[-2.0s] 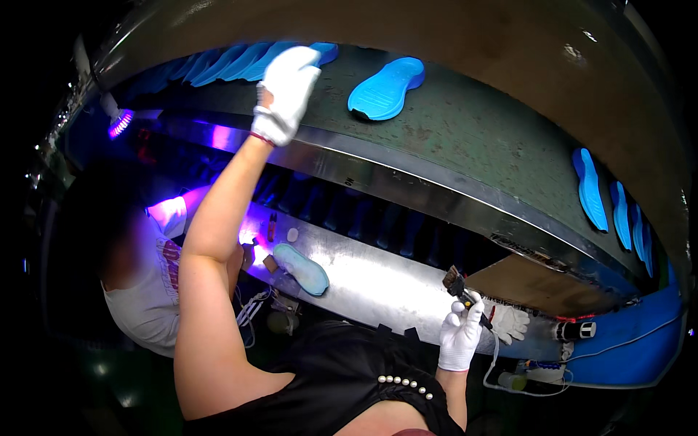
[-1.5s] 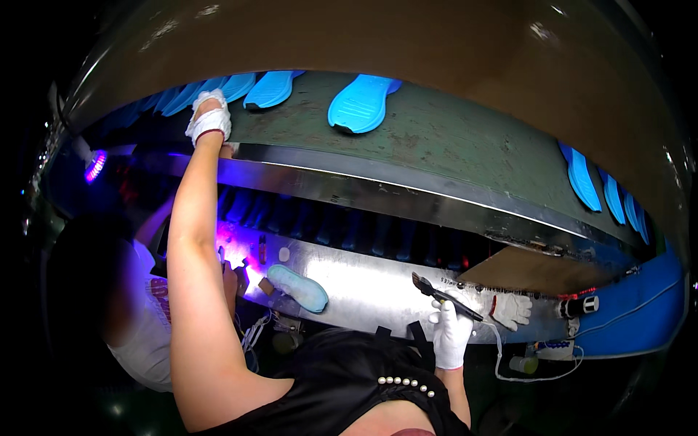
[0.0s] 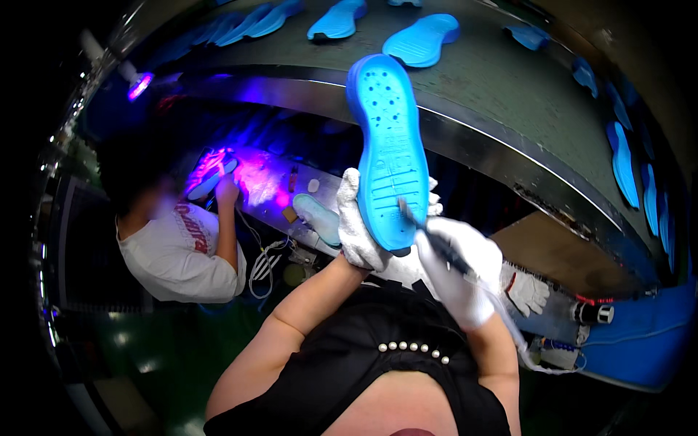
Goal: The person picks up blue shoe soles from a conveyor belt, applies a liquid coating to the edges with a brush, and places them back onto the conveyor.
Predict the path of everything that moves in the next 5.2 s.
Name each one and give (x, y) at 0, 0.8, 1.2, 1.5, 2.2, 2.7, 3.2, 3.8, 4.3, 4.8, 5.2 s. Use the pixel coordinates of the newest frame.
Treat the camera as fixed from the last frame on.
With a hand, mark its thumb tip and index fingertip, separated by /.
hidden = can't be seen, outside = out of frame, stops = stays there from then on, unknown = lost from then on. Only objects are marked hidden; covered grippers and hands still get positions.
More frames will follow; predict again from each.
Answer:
black glue brush with feed tube: (442, 246) (436, 236) (404, 270) (400, 278) (436, 259) (462, 243) (474, 264) (482, 262) (485, 271) (495, 272) (496, 291)
blue shoe sole: (388, 153) (405, 168) (414, 177) (425, 204) (415, 197) (400, 183) (364, 179) hidden hidden hidden hidden
left hand: (345, 168)/(417, 168) (346, 165)/(431, 165) (370, 151)/(435, 170) (396, 162)/(431, 187) (403, 158)/(418, 149) (387, 137)/(407, 142) (330, 148)/(383, 163) (392, 5)/(390, 7) (444, 28)/(428, 10) (483, 55)/(479, 37) (467, 58)/(463, 43)
right hand: (423, 240)/(430, 229) (419, 245)/(433, 229) (415, 285)/(402, 271) (397, 285)/(388, 277) (429, 267)/(423, 253) (450, 256)/(448, 242) (451, 282)/(470, 259) (472, 269)/(488, 261) (475, 272)/(489, 267) (484, 266)/(497, 261) (488, 284)/(498, 283)

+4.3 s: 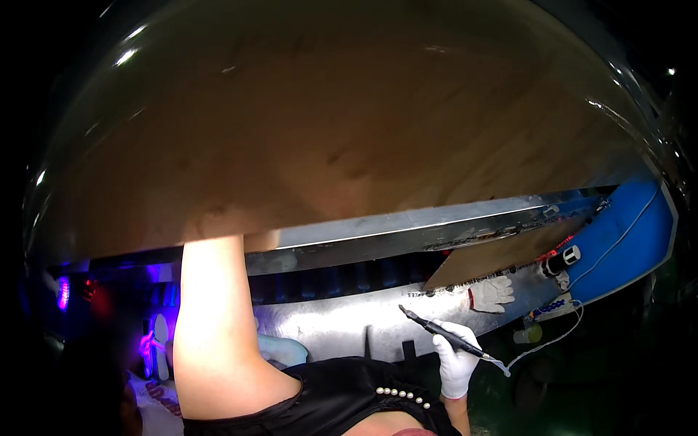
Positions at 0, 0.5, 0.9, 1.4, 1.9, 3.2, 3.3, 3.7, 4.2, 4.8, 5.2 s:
black glue brush with feed tube: (441, 331) (450, 326) (461, 331) (452, 316) (421, 325) (412, 299) (375, 292) (411, 347) (420, 391) (430, 394) (440, 385)
blue shoe sole: hidden hidden hidden hidden (127, 199) (244, 302) (283, 317) (327, 323) (358, 317) (345, 322) (381, 313)
left hand: (293, 120)/(273, 105) (340, 125)/(331, 106) (327, 131)/(319, 116) (187, 159)/(178, 144) (142, 211)/(136, 195) (213, 354)/(275, 314) (251, 374)/(311, 323) (300, 379)/(347, 329) (329, 382)/(388, 327) (305, 377)/(376, 326) (327, 343)/(374, 315)
right hand: (433, 338)/(442, 326) (437, 328)/(446, 316) (451, 332)/(459, 324) (454, 320)/(451, 310) (419, 328)/(421, 316) (415, 296)/(411, 288) (380, 295)/(379, 281) (387, 366)/(390, 352) (414, 383)/(411, 385) (422, 394)/(422, 389) (435, 393)/(426, 398)

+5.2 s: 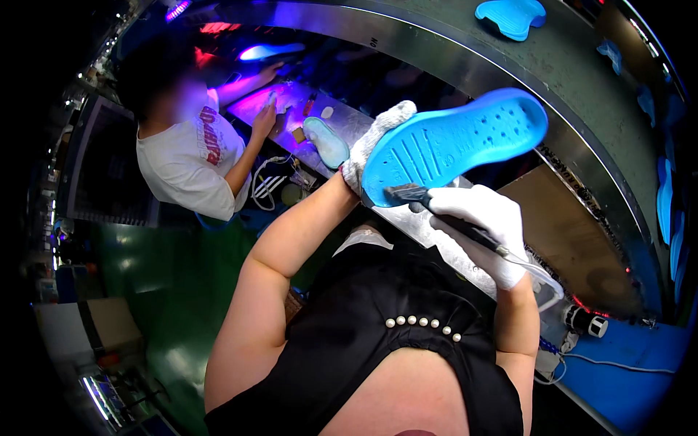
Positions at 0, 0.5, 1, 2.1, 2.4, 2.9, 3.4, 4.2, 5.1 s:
black glue brush with feed tube: (453, 220) (440, 235) (417, 187) (434, 163) (472, 168) (484, 162) (501, 144) (434, 90) (415, 131)
blue shoe sole: (455, 146) (450, 155) (422, 115) outside stops
blue shoe sole: hidden hidden hidden outside outside outside (293, 16) (394, 70) (406, 62)
left hand: (404, 97)/(453, 128) (424, 102)/(442, 125) (414, 71)/(426, 75) outside outside outside (251, 24)/(312, 13) (343, 86)/(409, 88) (375, 53)/(440, 83)
right hand: (438, 229)/(431, 215) (423, 226)/(414, 213) (427, 189)/(412, 178) (421, 174)/(431, 155) (458, 168)/(473, 162) (480, 160)/(487, 157) (512, 141)/(510, 138) (409, 105)/(414, 86) (405, 147)/(401, 129)

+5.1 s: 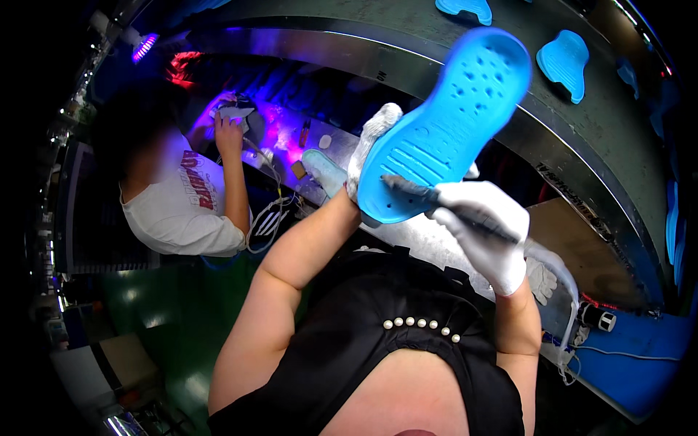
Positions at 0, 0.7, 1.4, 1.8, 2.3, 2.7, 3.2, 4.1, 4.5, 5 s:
black glue brush with feed tube: (453, 207) (428, 243) (463, 233) (455, 240) (445, 201) (494, 204) (488, 201) (493, 226) (513, 219) (532, 185)
blue shoe sole: (445, 129) (455, 175) (435, 152) (431, 138) (414, 116) outside hidden hidden hidden outside
blue shoe sole: outside outside outside outside outside outside hidden hidden hidden (328, 33)
left hand: (393, 98)/(469, 132) (451, 136)/(452, 137) (423, 119)/(434, 107) (410, 83)/(445, 122) (362, 92)/(438, 111) outside outside outside outside (247, 68)/(296, 48)
right hand: (442, 223)/(440, 209) (435, 243)/(427, 225) (466, 237)/(457, 224) (451, 240)/(445, 225) (442, 194)/(444, 183) (484, 213)/(502, 198) (472, 207)/(488, 196) (478, 230)/(496, 219) (504, 219)/(514, 207) (541, 186)/(537, 178)

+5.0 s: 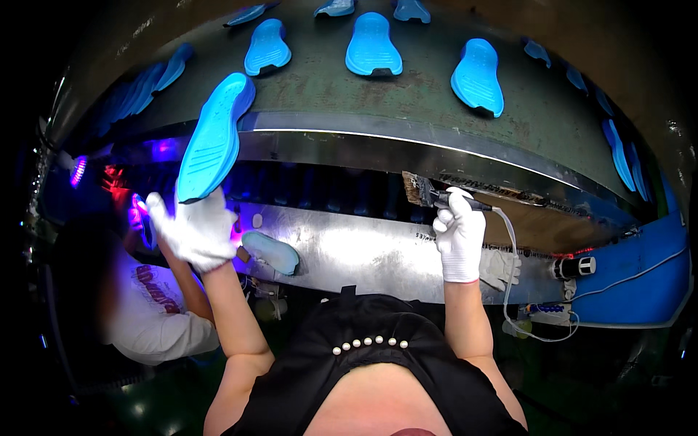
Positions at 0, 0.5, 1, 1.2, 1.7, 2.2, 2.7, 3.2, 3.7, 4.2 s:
black glue brush with feed tube: (445, 198) (387, 153) (364, 202) (404, 196) (345, 300) (356, 269) (358, 278) (342, 309) (340, 289) (333, 285)
blue shoe sole: (216, 137) (289, 161) (348, 179) (346, 174) (320, 175) (362, 197) (345, 208) (342, 217) (312, 209) (255, 185)
left hand: (163, 191)/(197, 157) (237, 196)/(313, 174) (280, 209)/(346, 186) (280, 203)/(348, 183) (256, 200)/(335, 171) (296, 171)/(351, 184) (311, 172)/(325, 166) (314, 181)/(330, 169) (275, 176)/(296, 168) (182, 164)/(240, 154)
right hand: (453, 195)/(448, 188) (394, 154)/(397, 148) (343, 217)/(346, 197) (365, 215)/(371, 195) (335, 281)/(334, 264) (350, 284)/(334, 277) (352, 276)/(335, 266) (340, 299)/(323, 294) (350, 292)/(333, 281) (333, 286)/(321, 277)

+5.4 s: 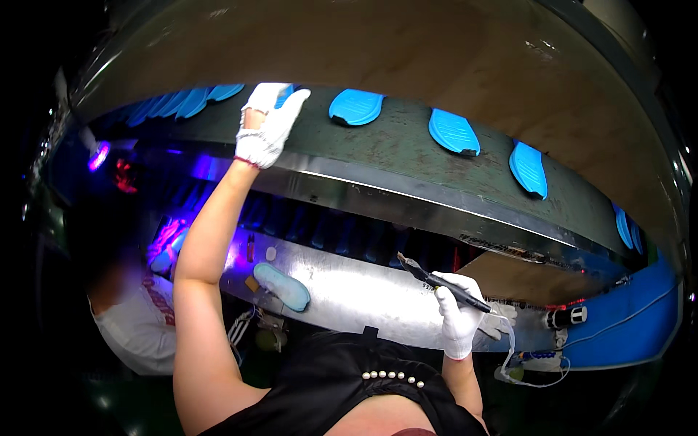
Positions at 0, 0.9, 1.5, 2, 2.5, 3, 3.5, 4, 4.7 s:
black glue brush with feed tube: (445, 286) (444, 281) (439, 278) (471, 263) (447, 244) (429, 250) (381, 330) (384, 310) (386, 329)
blue shoe sole: hidden hidden hidden (230, 157) (303, 208) (362, 226) (359, 224) (368, 229) (368, 258)
left hand: (311, 98)/(304, 85) (232, 110)/(227, 108) (214, 110)/(200, 102) (181, 183)/(218, 162) (264, 235)/(329, 219) (314, 257)/(375, 240) (309, 252)/(381, 233) (316, 228)/(376, 230) (335, 232)/(358, 232)
right hand: (435, 290)/(443, 277) (434, 286)/(444, 276) (433, 279)/(437, 270) (475, 263)/(475, 258) (456, 238)/(453, 232) (397, 263)/(407, 248) (381, 312)/(375, 299) (386, 319)/(377, 309) (385, 323)/(368, 317)

